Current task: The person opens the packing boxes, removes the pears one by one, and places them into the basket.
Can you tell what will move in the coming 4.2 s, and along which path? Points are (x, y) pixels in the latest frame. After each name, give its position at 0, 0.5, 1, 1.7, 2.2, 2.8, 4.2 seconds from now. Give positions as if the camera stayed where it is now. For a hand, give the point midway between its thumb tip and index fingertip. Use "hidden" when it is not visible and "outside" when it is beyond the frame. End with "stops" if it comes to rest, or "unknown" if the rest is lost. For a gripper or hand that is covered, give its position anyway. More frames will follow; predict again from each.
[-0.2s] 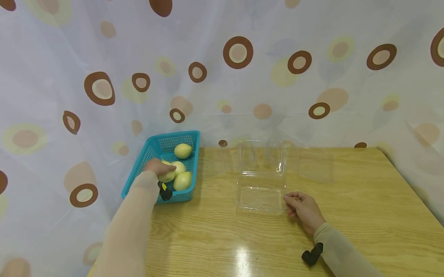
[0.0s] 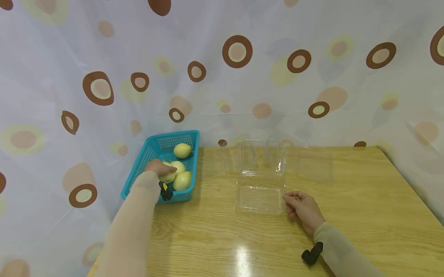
clear plastic clamshell box: (261, 182) (261, 182) (261, 182) (259, 190) (261, 202) (259, 209) (269, 215)
left hand: (176, 167) (177, 169) (177, 167) (233, 169) (244, 210) (243, 214) (252, 217)
right hand: (287, 194) (287, 194) (287, 194) (286, 195) (291, 198) (284, 210) (295, 217)

